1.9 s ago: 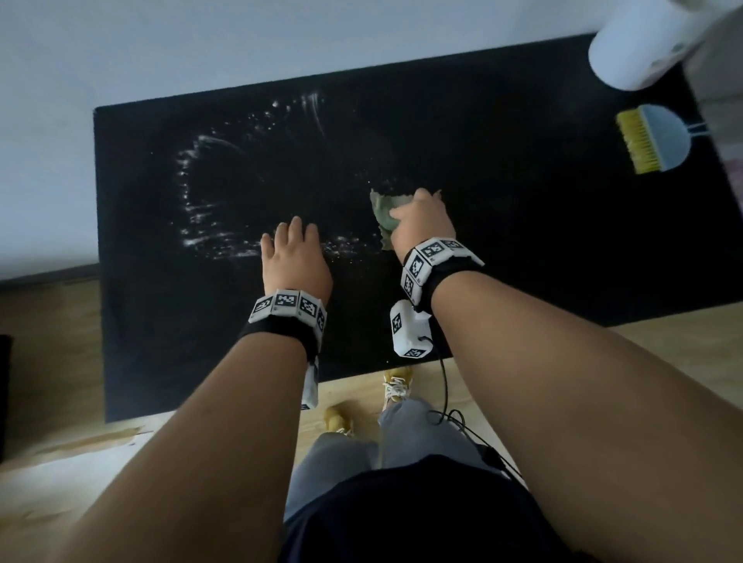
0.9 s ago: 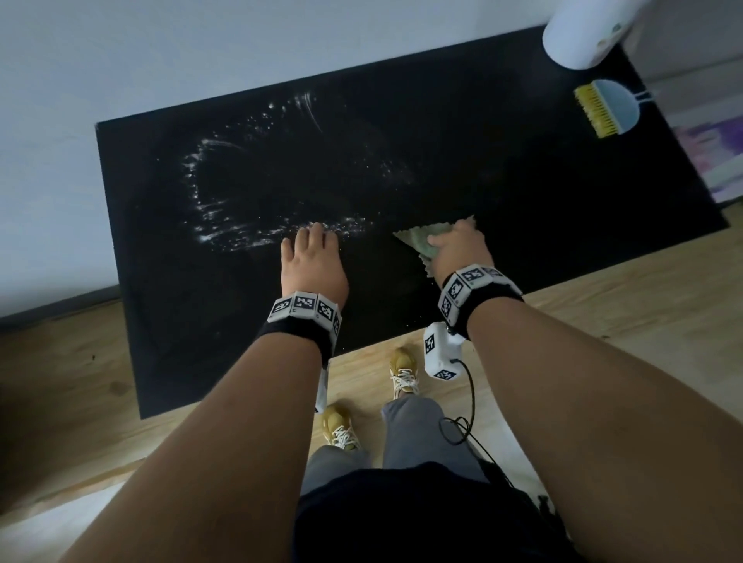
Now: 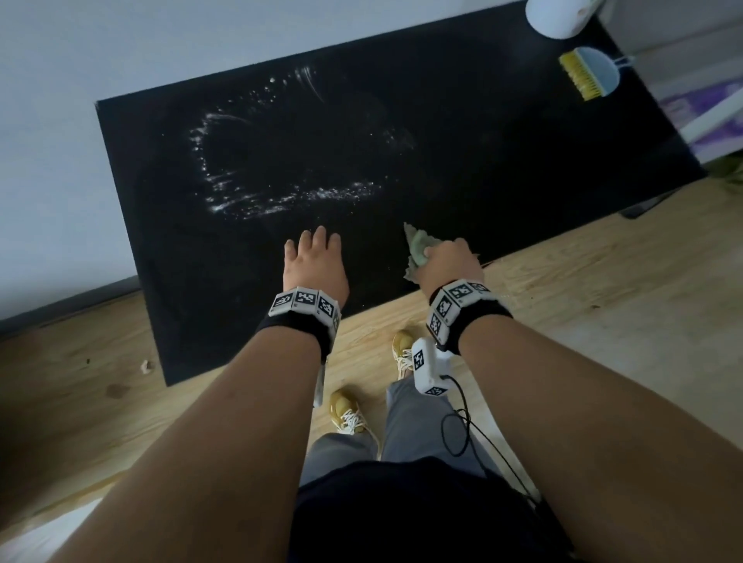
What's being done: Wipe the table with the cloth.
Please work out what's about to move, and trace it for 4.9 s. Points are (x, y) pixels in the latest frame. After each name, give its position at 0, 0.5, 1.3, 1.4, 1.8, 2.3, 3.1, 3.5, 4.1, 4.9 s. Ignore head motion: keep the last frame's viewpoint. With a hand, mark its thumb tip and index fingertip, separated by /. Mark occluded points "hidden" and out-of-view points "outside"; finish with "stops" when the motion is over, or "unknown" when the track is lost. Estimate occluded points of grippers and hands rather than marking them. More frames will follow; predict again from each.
green cloth: (420, 247) (376, 212) (409, 113) (407, 113) (343, 138) (348, 89) (300, 55) (253, 104) (312, 81) (272, 71)
left hand: (333, 264)/(333, 227) (303, 242)/(303, 209) (317, 182)/(310, 150) (315, 179)/(307, 149) (292, 168)/(283, 141) (277, 159)/(265, 131) (248, 140)/(233, 118) (231, 148)/(213, 124) (239, 159)/(223, 130) (222, 159)/(206, 135)
right hand: (413, 270)/(429, 264) (388, 216)/(383, 209) (412, 113)/(421, 115) (406, 118)/(417, 118) (355, 136)/(348, 144) (353, 102)/(354, 94) (297, 74)/(310, 72) (264, 101)/(255, 97) (302, 57)/(328, 74) (281, 72)/(283, 72)

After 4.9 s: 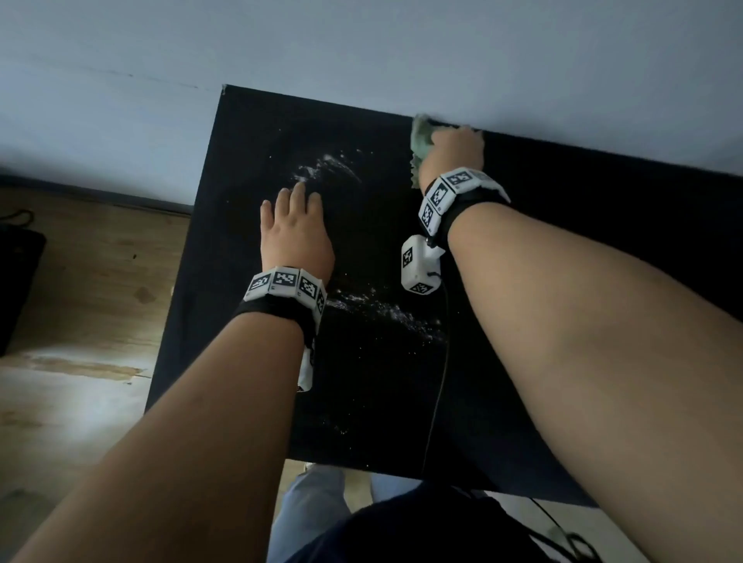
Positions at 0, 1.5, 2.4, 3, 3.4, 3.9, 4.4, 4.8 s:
green cloth: (423, 139) (452, 280) (485, 321) (518, 301) (457, 250) (393, 217) (370, 341) (346, 415)
left hand: (314, 225)/(312, 187) (321, 314)/(327, 272) (333, 326)/(344, 280) (365, 312)/(375, 269) (345, 289)/(347, 249) (310, 286)/(313, 246) (296, 346)/(305, 304) (276, 391)/(289, 347)
right hand: (431, 149)/(435, 143) (482, 295)/(475, 273) (502, 345)/(502, 333) (532, 322)/(538, 303) (455, 270)/(467, 265) (399, 220)/(412, 208) (382, 352)/(384, 321) (360, 423)/(354, 400)

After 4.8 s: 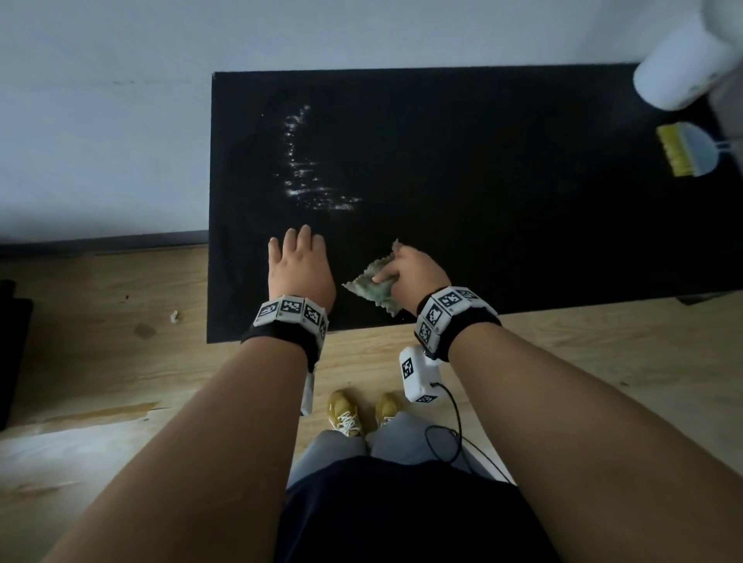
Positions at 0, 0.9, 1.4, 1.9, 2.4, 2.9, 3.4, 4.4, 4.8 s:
green cloth: (374, 284) (433, 285) (341, 279) (329, 228) (331, 169) (303, 96) (267, 114) (352, 180) (300, 170)
left hand: (316, 260)/(318, 230) (305, 287)/(311, 251) (234, 284)/(247, 250) (221, 262)/(234, 234) (225, 194)/(230, 167) (225, 162)/(225, 139) (227, 163)/(228, 138) (234, 206)/(237, 175) (238, 184)/(240, 157)
right hand: (387, 284)/(377, 273) (441, 305)/(445, 291) (330, 297)/(348, 292) (341, 237)/(345, 230) (325, 177)/(345, 172) (304, 98)/(317, 102) (269, 109)/(294, 78) (357, 188)/(359, 198) (320, 172)/(307, 170)

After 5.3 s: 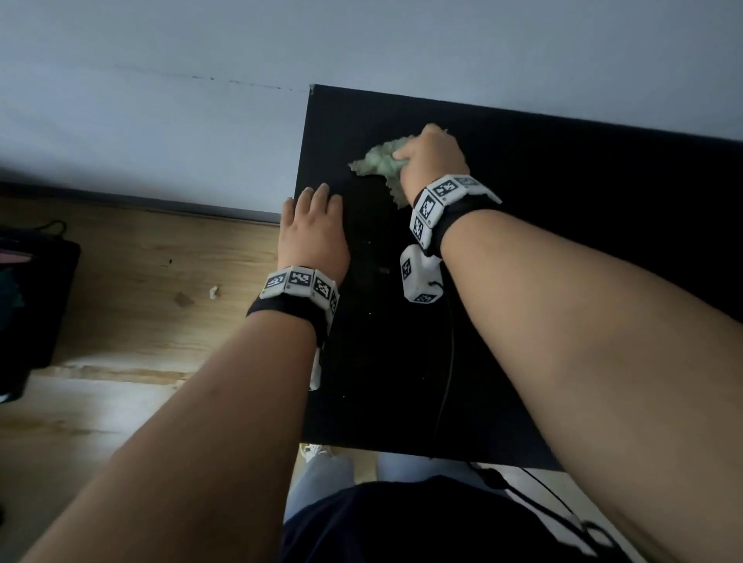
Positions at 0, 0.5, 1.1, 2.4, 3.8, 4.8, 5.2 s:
green cloth: (384, 163) (385, 158) (353, 323) (356, 346) (434, 320) (381, 404) (302, 432)
left hand: (331, 225)/(336, 189) (320, 226)/(323, 188) (308, 300)/(315, 256) (275, 373)/(280, 328) (311, 396)/(317, 350) (264, 446)/(269, 397) (212, 481)/(215, 430)
right hand: (402, 152)/(415, 145) (398, 151)/(440, 119) (369, 333)/(370, 294) (373, 358)/(378, 323) (432, 334)/(450, 331) (395, 419)/(405, 394) (301, 446)/(335, 412)

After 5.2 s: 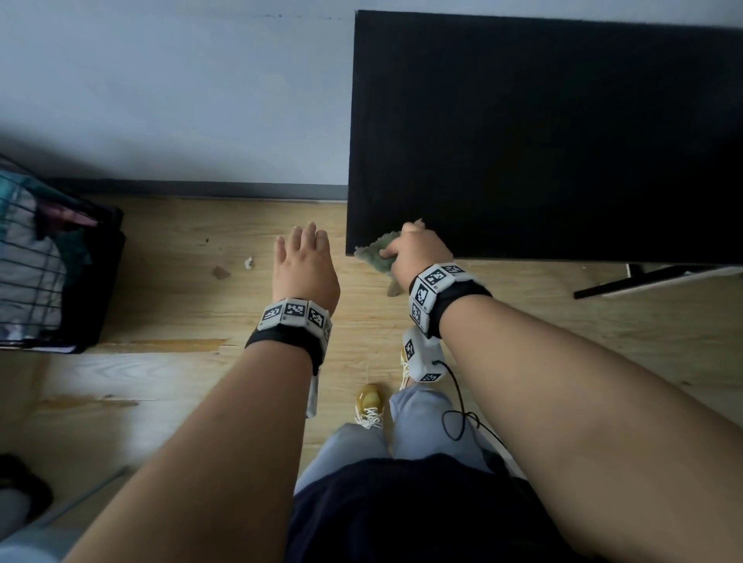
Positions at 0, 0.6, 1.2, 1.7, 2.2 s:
green cloth: (378, 252) (503, 244) outside outside outside
left hand: (321, 260)/(320, 224) (439, 220)/(452, 173) outside outside outside
right hand: (381, 255)/(402, 238) (539, 251)/(518, 235) outside outside outside

